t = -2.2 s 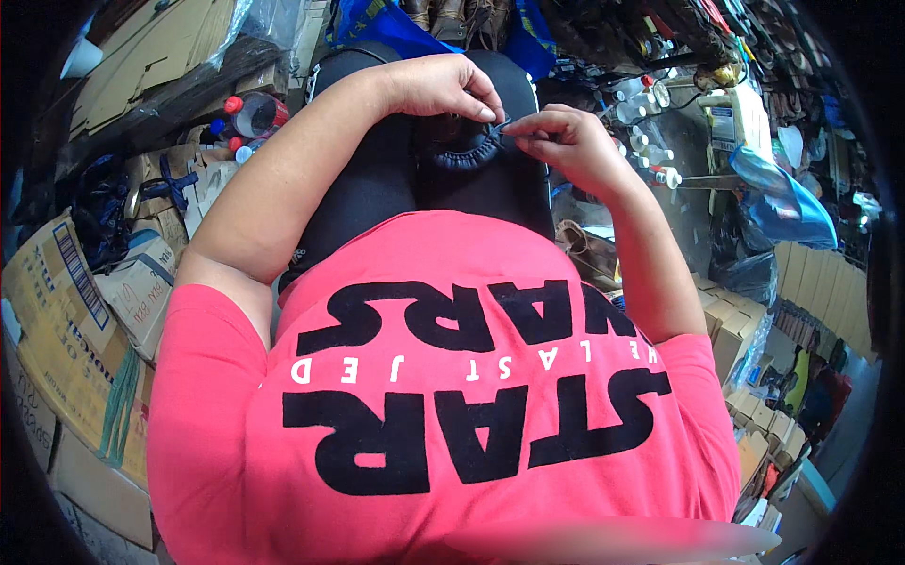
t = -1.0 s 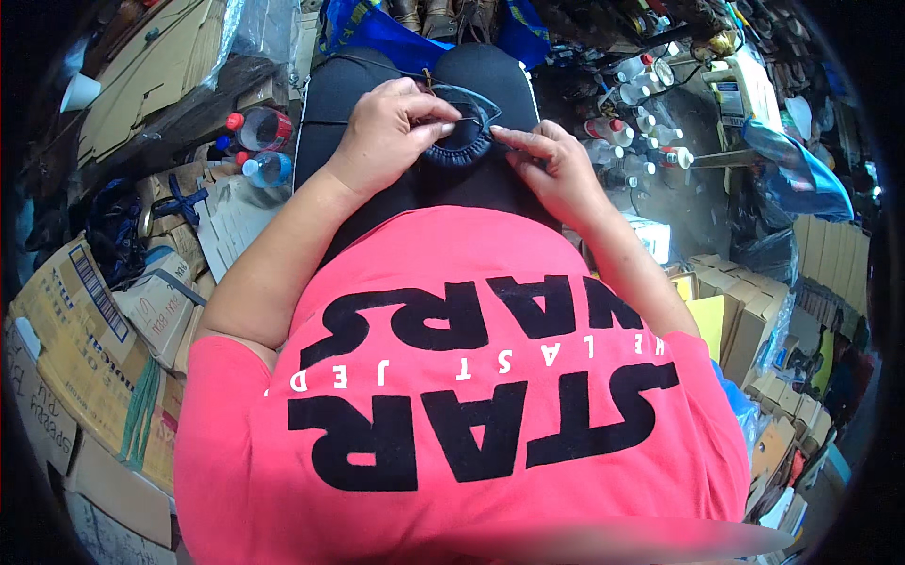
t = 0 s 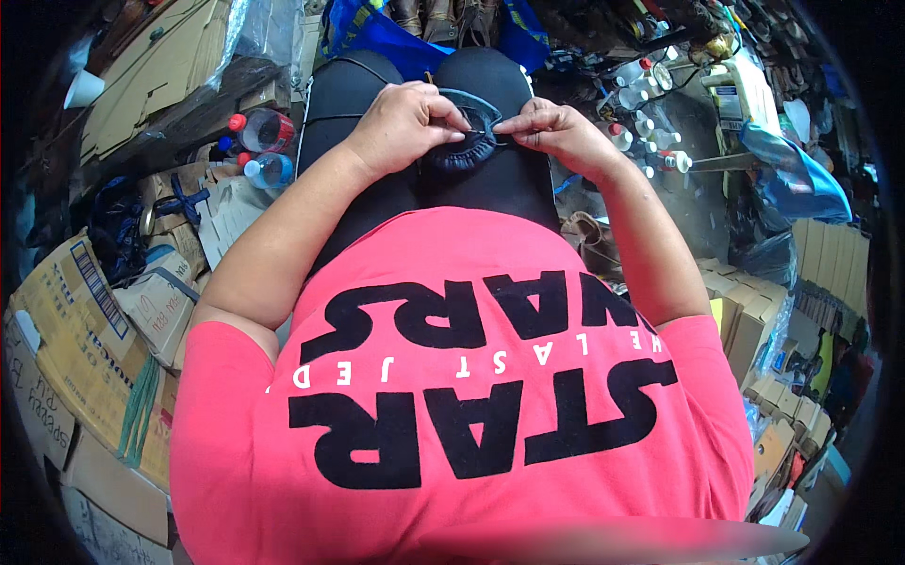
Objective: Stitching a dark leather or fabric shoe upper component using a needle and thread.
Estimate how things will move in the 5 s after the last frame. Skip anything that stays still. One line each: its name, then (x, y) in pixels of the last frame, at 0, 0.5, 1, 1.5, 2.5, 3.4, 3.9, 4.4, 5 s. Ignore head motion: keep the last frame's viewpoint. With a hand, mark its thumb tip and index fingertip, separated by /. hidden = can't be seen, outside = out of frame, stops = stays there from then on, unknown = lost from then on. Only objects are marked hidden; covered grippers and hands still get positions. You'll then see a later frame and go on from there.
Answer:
dark stitching thread: (337, 116) (336, 126) (338, 124) (342, 106) (518, 120) (525, 112) (496, 130) (515, 131) (515, 135)
steel sewing needle: (491, 131) (491, 136) (489, 130) hidden hidden hidden (360, 153) hidden hidden
steel sewing needle: (472, 133) (472, 136) (472, 133) hidden hidden (579, 104) (526, 137) (510, 128) (492, 118)
left hand: (456, 137)/(460, 126) (439, 139)/(457, 132) (457, 138)/(464, 126) (472, 129)/(472, 120) (471, 126)/(470, 120) (286, 110)/(286, 112) (350, 154)/(345, 141) unknown
right hand: (516, 142)/(496, 130) (514, 153)/(498, 135) (507, 150)/(494, 131) (496, 137)/(503, 133) (553, 94)/(557, 84) (591, 109)/(585, 109) (532, 149)/(526, 136) (675, 229)/(671, 217) (511, 121)/(504, 111)

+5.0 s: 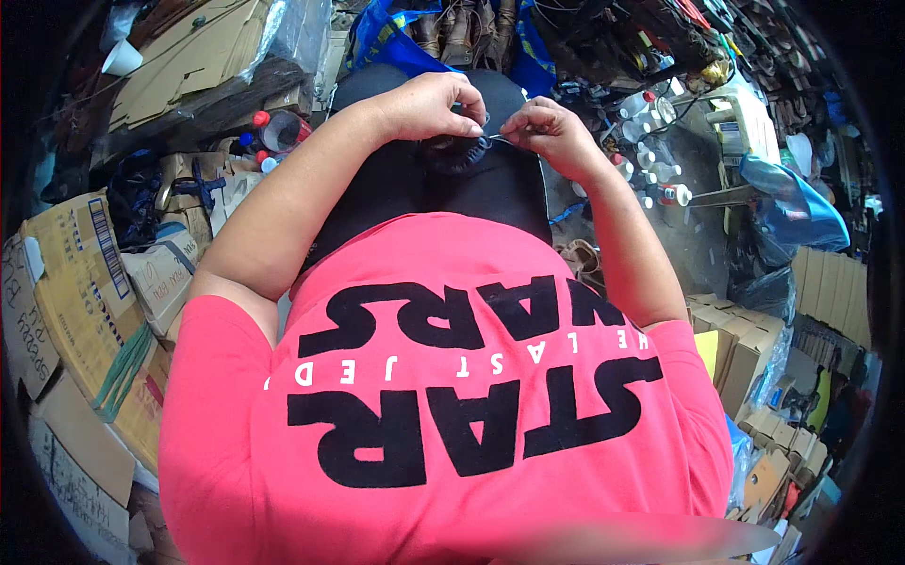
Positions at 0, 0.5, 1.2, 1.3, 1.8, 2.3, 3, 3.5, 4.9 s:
dark leather shoe upper: (455, 147) (457, 149) (456, 154) (456, 155) (451, 155) (449, 136) (449, 136) (449, 136) (470, 134)
dark stitching thread: (515, 153) hidden hidden hidden hidden (505, 163) (492, 136) (506, 146) (363, 108)
steel sewing needle: (495, 136) (493, 143) (486, 148) (486, 149) (478, 152) hidden hidden hidden hidden
left hand: (471, 134)/(473, 122) (479, 138)/(481, 132) (468, 148)/(488, 147) (468, 149)/(489, 147) (468, 138)/(483, 118) (412, 150)/(413, 130) (398, 52)/(397, 86) (359, 65)/(377, 86) (471, 189)/(461, 163)
right hand: (512, 139)/(506, 129) (504, 151)/(499, 142) (510, 163)/(497, 155) (514, 159)/(497, 153) (505, 160)/(494, 153) (518, 132)/(511, 137) (561, 90)/(553, 119) (575, 119)/(562, 140) (493, 158)/(520, 167)

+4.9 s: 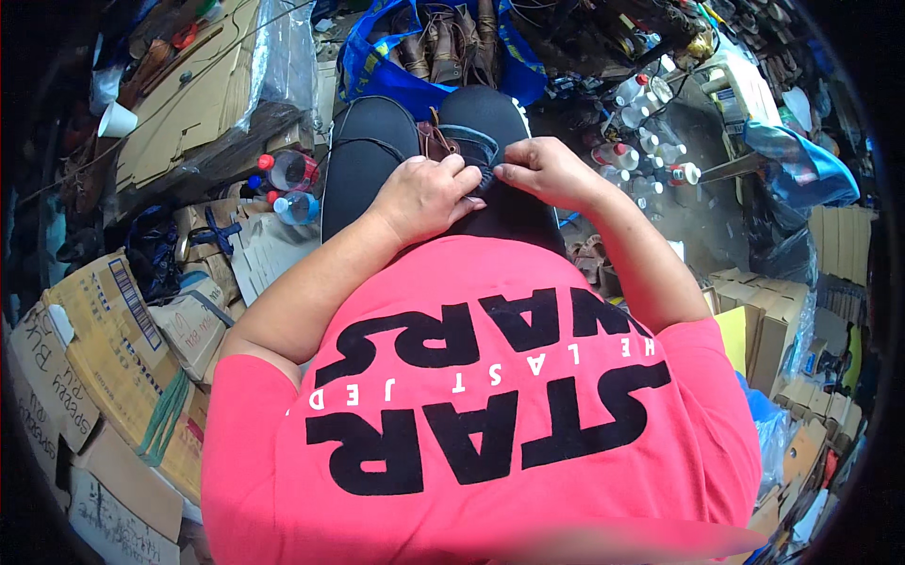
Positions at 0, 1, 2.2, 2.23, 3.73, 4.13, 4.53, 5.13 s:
dark leather shoe upper: (468, 154) (462, 172) (461, 174) (460, 175) (465, 165) stops
dark stitching thread: (362, 141) (362, 141) (358, 101) (358, 101) (350, 148) (350, 147) (353, 145) (359, 145)
left hand: (479, 206)/(466, 182) (480, 155)/(487, 150) (481, 163)/(489, 153) (479, 157)/(487, 146) (446, 167)/(459, 158) (448, 166)/(459, 159) (456, 168)/(466, 158) (468, 171)/(470, 158)
right hand: (495, 173)/(524, 177) (521, 171)/(508, 160) (509, 172)/(499, 162) (507, 173)/(499, 162) (522, 173)/(501, 166) (521, 172)/(501, 165) (519, 175)/(498, 164) (505, 175)/(494, 162)

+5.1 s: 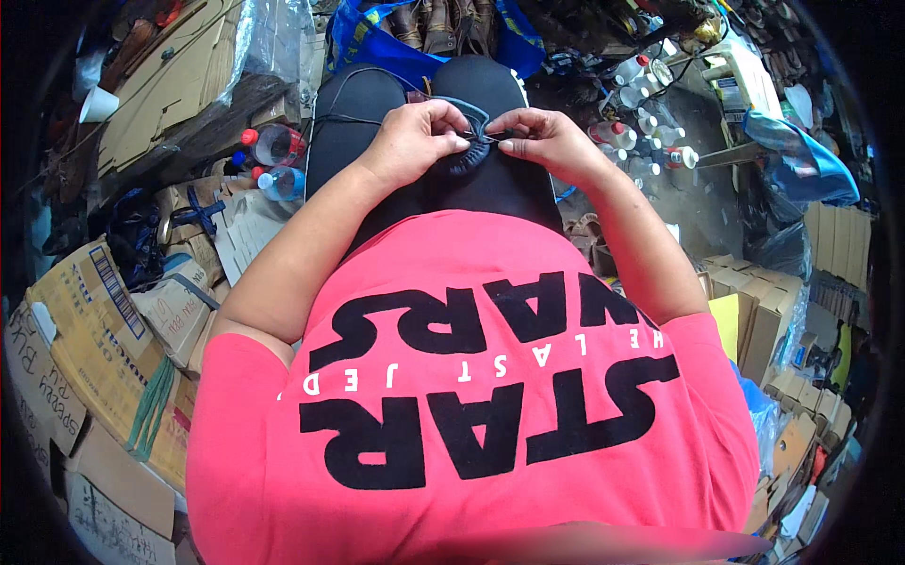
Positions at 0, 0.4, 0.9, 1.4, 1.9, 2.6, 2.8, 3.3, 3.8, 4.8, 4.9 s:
dark leather shoe upper: (465, 138) (458, 138) (466, 136) (462, 134) (447, 131) (447, 131) (447, 131) (447, 131) (451, 148) (452, 155) (452, 156)
dark stitching thread: (346, 117) (344, 114) (515, 139) (340, 119) (512, 136) (489, 138) (520, 135) (514, 153) (508, 142) (323, 111) (324, 112)
steel sewing needle: (475, 137) (495, 131) (515, 132) (534, 133) (553, 135) (512, 143) (642, 162) (581, 146) (486, 133) (478, 146) (478, 147)
steel sewing needle: (493, 137) (464, 134) (414, 136) (364, 142) (313, 150) (337, 164) hidden hidden hidden hidden hidden
left hand: (461, 144)/(463, 130) (452, 141)/(447, 135) (460, 134)/(459, 131) (456, 136)/(453, 130) (302, 154)/(303, 151) (331, 171)/(322, 160) (66, 160)/(58, 158) (356, 105)/(368, 76) (468, 136)/(464, 127) (456, 150)/(478, 144) (457, 151)/(479, 144)
right hand: (500, 149)/(489, 135) (508, 136)/(512, 132) (548, 156)/(554, 152) (513, 127)/(517, 118) (565, 136)/(564, 135) (524, 148)/(524, 144) (645, 164)/(645, 158) (594, 157)/(583, 139) (506, 133)/(498, 126) (505, 155)/(492, 148) (507, 154)/(491, 148)

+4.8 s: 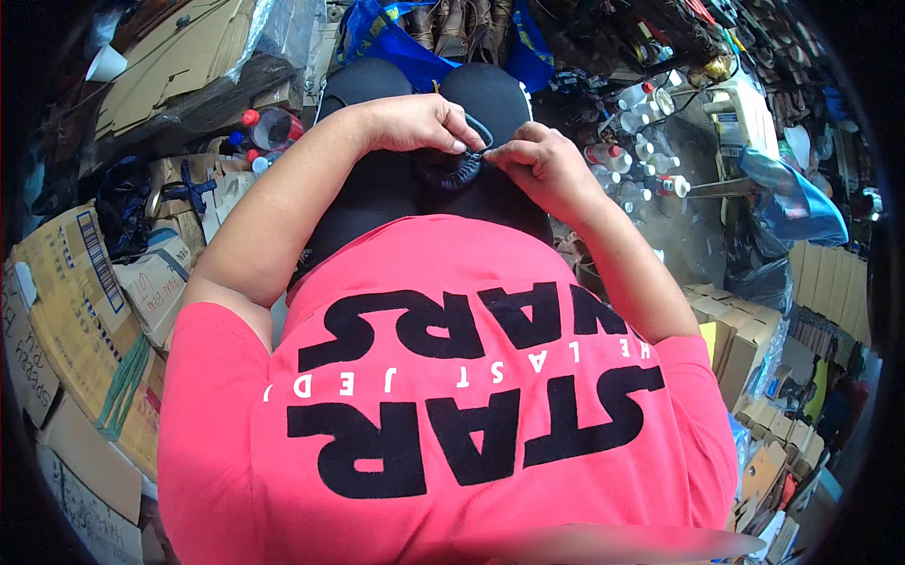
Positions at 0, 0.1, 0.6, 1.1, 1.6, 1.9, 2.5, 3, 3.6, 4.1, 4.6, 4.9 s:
dark leather shoe upper: (454, 160) (454, 161) (449, 159) (451, 150) (446, 138) (446, 138) (446, 138) (446, 138) (469, 111) (465, 119) (469, 126) (464, 130)
dark stitching thread: (332, 99) (332, 101) (334, 96) (494, 165) (509, 129) (495, 138) (494, 141) (353, 103) (353, 103) (353, 103) (377, 89) (352, 53)
left hand: (458, 155)/(480, 152) (459, 156)/(480, 152) (459, 150)/(477, 138) (442, 139)/(443, 120) (402, 69)/(434, 85) (397, 55)/(397, 92) (363, 62)/(379, 92) (393, 164)/(406, 131) (451, 176)/(443, 154) (471, 180)/(469, 160) (466, 182)/(464, 158) (472, 123)/(473, 114)
right hand: (506, 166)/(494, 157) (508, 165)/(493, 158) (496, 166)/(482, 159) (511, 129)/(500, 142) (579, 86)/(553, 95) (574, 100)/(568, 131) (597, 116)/(588, 141) (493, 125)/(480, 96) (503, 145)/(520, 155) (519, 103)/(524, 106) (516, 162)/(540, 172) (547, 161)/(567, 184)

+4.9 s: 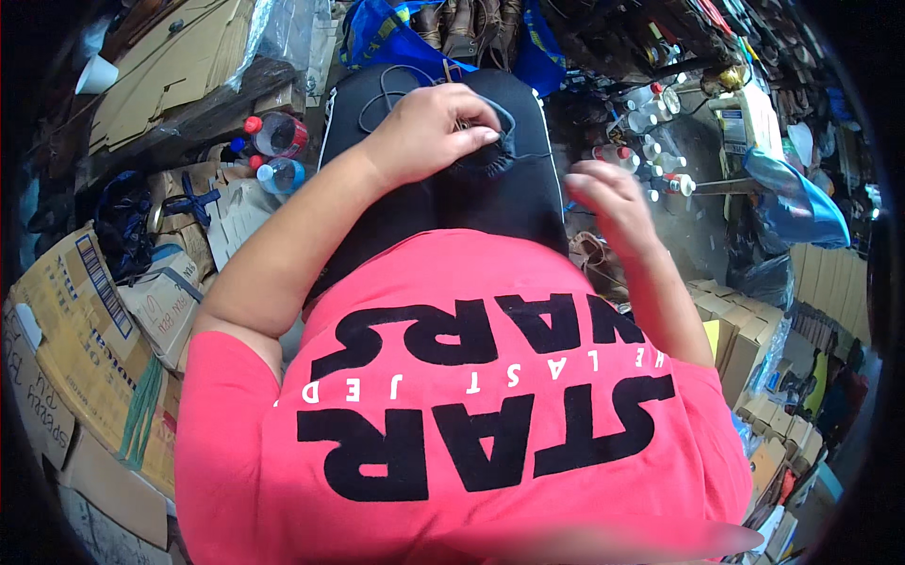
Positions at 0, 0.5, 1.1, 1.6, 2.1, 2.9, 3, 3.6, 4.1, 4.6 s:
dark stitching thread: (389, 92) (389, 71) (382, 69) (382, 70) (389, 66) (393, 69) (391, 68) (405, 57) (415, 56) (419, 62)
left hand: (490, 136)/(491, 126) (504, 143)/(510, 138) (499, 142)/(511, 142) (504, 144)/(512, 139) (502, 143)/(512, 140) (504, 144)/(514, 141) stops
right hand: (567, 178)/(586, 200) (552, 174)/(534, 156) (539, 179)/(528, 161) (542, 164)/(530, 153) (558, 161)/(534, 154) (550, 166)/(526, 156) (553, 161)/(529, 153) (549, 178)/(532, 164) (548, 173)/(529, 162) (539, 172)/(527, 161)

